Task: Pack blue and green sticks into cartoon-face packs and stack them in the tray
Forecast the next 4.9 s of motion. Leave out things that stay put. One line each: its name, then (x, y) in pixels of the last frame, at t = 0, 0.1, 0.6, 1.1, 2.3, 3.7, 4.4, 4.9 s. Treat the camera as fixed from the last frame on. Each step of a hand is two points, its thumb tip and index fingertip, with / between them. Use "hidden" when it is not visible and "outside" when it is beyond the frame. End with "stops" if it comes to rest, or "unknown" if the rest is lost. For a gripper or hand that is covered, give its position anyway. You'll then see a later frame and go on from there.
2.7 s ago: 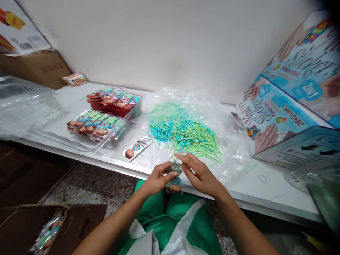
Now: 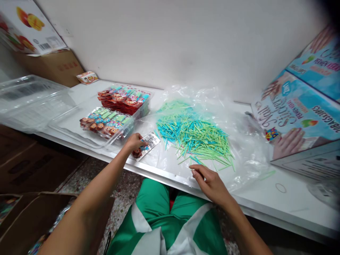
cartoon-face pack: (146, 145) (146, 144) (177, 164) (183, 175) (176, 168) (177, 168) (190, 170) (186, 178)
bunch of green sticks: hidden hidden hidden hidden (223, 147) (216, 155) (199, 163) (199, 160)
left hand: (148, 145)/(143, 141) (146, 142)/(142, 139) (182, 162)/(179, 156) (187, 163)/(188, 162) (179, 160)/(180, 159) (180, 160)/(181, 159) (197, 162)/(198, 164) (196, 169)/(196, 167)
right hand: (195, 173)/(190, 168) (196, 173)/(190, 169) (181, 171)/(182, 172) (189, 173)/(187, 176) (221, 147)/(218, 148) (215, 157)/(213, 156) (202, 165)/(199, 164) (199, 165)/(200, 167)

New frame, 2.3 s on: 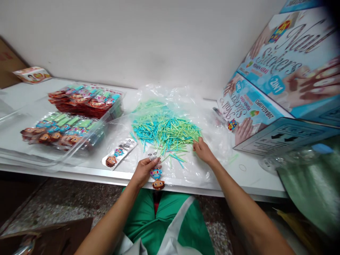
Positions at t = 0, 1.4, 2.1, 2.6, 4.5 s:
cartoon-face pack: (156, 170) (157, 170) (168, 170) (164, 179) (170, 180)
bunch of green sticks: (197, 141) (192, 150) (177, 160) (176, 158) (173, 176)
left hand: (158, 161)/(159, 159) (158, 161)/(160, 160) (173, 160)/(175, 162) (173, 167)/(174, 165) (172, 181)/(170, 180)
right hand: (196, 142)/(194, 143) (191, 151)/(190, 152) (180, 162)/(177, 161) (176, 163)/(177, 165) (178, 179)/(165, 161)

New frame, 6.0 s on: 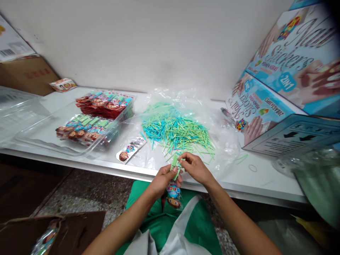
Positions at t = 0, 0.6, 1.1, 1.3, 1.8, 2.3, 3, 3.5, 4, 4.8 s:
cartoon-face pack: (174, 184) (175, 186) (174, 186) (174, 186) (174, 187) (169, 169) (166, 165) (85, 120) (96, 129) hidden
bunch of green sticks: (175, 165) (177, 167) (177, 168) (177, 169) (177, 170) (171, 158) (167, 165) (86, 111) hidden hidden
left hand: (178, 168)/(180, 173) (179, 169)/(182, 175) (179, 171)/(182, 177) (179, 170)/(182, 176) (179, 171)/(182, 176) (172, 166)/(176, 167) (171, 173)/(172, 163) (92, 119)/(86, 113) (103, 132)/(102, 125) (134, 145)/(126, 144)
right hand: (181, 162)/(179, 161) (181, 163)/(179, 162) (180, 161)/(179, 162) (181, 163)/(179, 163) (179, 162)/(179, 163) (177, 164)/(178, 150) (179, 162)/(175, 151) (186, 155)/(186, 145) (185, 155)/(184, 149) (191, 161)/(189, 157)

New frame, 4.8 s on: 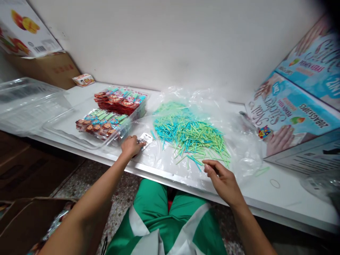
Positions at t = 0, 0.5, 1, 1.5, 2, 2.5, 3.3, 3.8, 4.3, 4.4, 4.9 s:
cartoon-face pack: (141, 142) (141, 144) (180, 172) (171, 167) (171, 167) (171, 168) (171, 168) (171, 167) (179, 177) (182, 181) (177, 176)
bunch of blue and green sticks: hidden hidden hidden hidden hidden hidden (207, 149) (202, 155) (192, 159) (192, 159) (191, 166)
left hand: (145, 143)/(137, 141) (143, 138)/(136, 140) (183, 160)/(184, 161) (175, 157)/(176, 155) (174, 157)/(175, 154) (173, 157)/(175, 155) (174, 157)/(176, 155) (174, 158)/(176, 154) (187, 167)/(188, 165) (188, 168)/(190, 166) (188, 171)/(185, 173)
right hand: (206, 168)/(203, 163) (203, 168)/(201, 163) (185, 172)/(185, 176) (201, 164)/(207, 163) (195, 162)/(196, 148) (202, 149)/(202, 149) (208, 148)/(206, 151) (200, 158)/(199, 159) (191, 163)/(190, 164) (190, 164)/(191, 166) (192, 173)/(185, 163)

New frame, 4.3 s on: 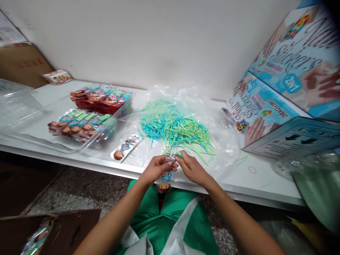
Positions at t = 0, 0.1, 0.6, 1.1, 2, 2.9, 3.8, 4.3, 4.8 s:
cartoon-face pack: (167, 174) (170, 177) (165, 173) (166, 167) (173, 171) (167, 185) (171, 187) (172, 189) (173, 190)
bunch of blue and green sticks: (178, 155) (179, 155) (178, 162) (176, 166) (176, 169) (172, 161) (174, 164) (175, 165) (176, 169)
left hand: (174, 163)/(176, 161) (175, 164)/(177, 162) (175, 167)/(173, 170) (173, 168)/(173, 171) (176, 173)/(176, 172) (175, 165)/(177, 170) (178, 169)/(179, 175) (178, 170)/(180, 176) (180, 170)/(182, 177)
right hand: (178, 159)/(177, 160) (177, 160)/(178, 162) (179, 169)/(172, 159) (178, 173)/(171, 161) (179, 176)/(173, 156) (178, 158)/(175, 159) (180, 163)/(179, 166) stops

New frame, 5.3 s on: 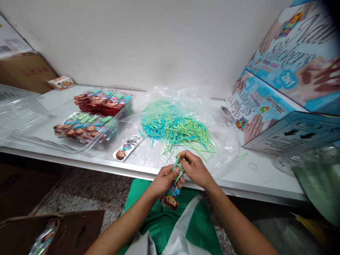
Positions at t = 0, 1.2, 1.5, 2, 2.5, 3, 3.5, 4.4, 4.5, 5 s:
cartoon-face pack: (174, 186) (162, 167) (104, 129) (81, 121) hidden hidden hidden hidden hidden hidden
cartoon-face pack: (127, 147) (127, 147) (127, 147) (127, 147) (127, 147) (130, 143) (131, 142) (162, 161) (162, 161) (158, 164)
bunch of blue and green sticks: (177, 169) (164, 164) (104, 120) hidden hidden hidden hidden hidden hidden hidden
left hand: (180, 168)/(183, 176) (166, 171)/(168, 170) (107, 131)/(103, 126) (91, 122)/(83, 116) (111, 117)/(114, 116) (133, 143)/(125, 143) (133, 137)/(128, 137) (166, 150)/(167, 151) (166, 151)/(166, 151) (163, 155)/(164, 155)
right hand: (183, 162)/(178, 160) (177, 158)/(177, 142) (177, 156)/(178, 142) (180, 156)/(179, 148) (179, 159)/(177, 154) (185, 164)/(181, 160) (177, 162)/(174, 160) (169, 164)/(170, 168) (169, 164)/(170, 168) (179, 164)/(179, 166)

